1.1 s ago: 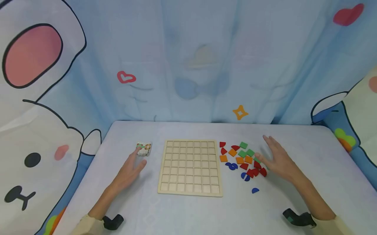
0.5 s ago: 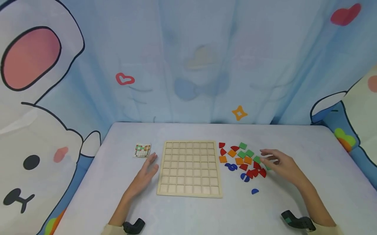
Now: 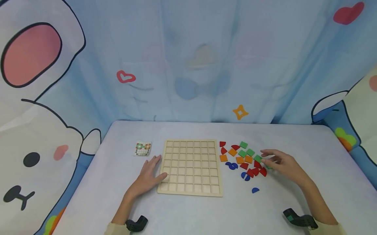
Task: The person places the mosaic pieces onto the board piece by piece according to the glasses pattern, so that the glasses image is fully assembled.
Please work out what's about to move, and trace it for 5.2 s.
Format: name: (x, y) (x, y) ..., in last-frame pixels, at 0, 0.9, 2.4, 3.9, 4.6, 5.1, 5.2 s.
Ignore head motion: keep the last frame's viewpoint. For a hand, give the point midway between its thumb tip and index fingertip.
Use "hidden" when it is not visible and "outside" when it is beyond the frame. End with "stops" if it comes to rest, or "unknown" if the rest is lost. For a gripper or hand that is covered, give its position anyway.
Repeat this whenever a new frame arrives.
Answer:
blue semicircle piece: (247, 178) (247, 178) (247, 179) (248, 177) (213, 189) (207, 191) (207, 191)
left hand: (175, 163) (177, 164) (179, 167) (179, 172) unknown
right hand: (269, 155) (271, 156) (255, 180) (253, 180) (221, 190) (218, 191) (217, 191)

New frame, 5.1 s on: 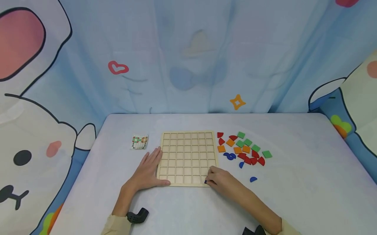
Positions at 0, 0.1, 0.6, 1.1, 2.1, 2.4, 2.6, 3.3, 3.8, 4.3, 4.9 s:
right hand: (216, 181) (216, 182) (214, 181) (214, 182) (214, 182) (220, 168) (233, 157) (242, 156) (242, 158) (244, 161) (244, 161)

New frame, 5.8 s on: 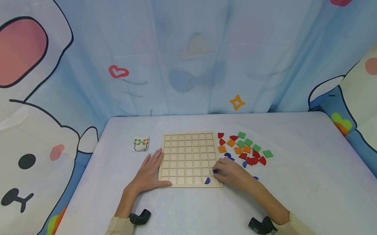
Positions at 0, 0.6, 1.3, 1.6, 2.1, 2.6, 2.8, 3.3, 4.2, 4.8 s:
right hand: (222, 172) (221, 174) (220, 177) (218, 182) (219, 182) (219, 182) (219, 183) (221, 183) (250, 163) (250, 167)

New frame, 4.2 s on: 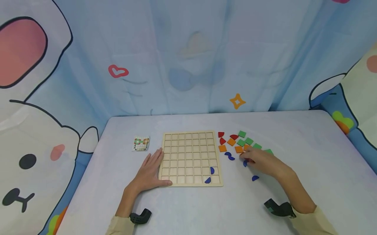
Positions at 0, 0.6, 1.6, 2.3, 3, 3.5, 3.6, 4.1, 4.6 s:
blue semicircle piece: (245, 163) (244, 162) (235, 156) (221, 159) (213, 159) (212, 163) stops
right hand: (251, 162) (250, 166) (243, 158) (228, 157) (220, 160) (221, 161) (220, 161) (220, 162) (246, 151)

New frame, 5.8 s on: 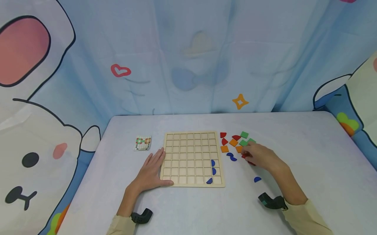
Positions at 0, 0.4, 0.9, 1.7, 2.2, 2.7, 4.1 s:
red quarter-circle piece: (245, 155) (246, 153) (238, 147) (215, 152) (214, 154) stops
right hand: (252, 157) (252, 155) (245, 148) (222, 152) (222, 154) (221, 155) (244, 137)

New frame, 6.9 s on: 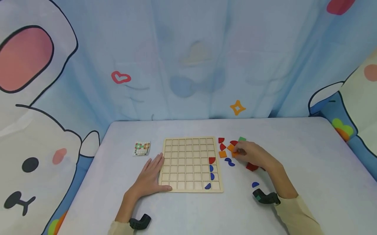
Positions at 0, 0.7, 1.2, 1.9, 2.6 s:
orange square piece: (235, 154) (212, 153) stops
right hand: (243, 154) (221, 155) stops

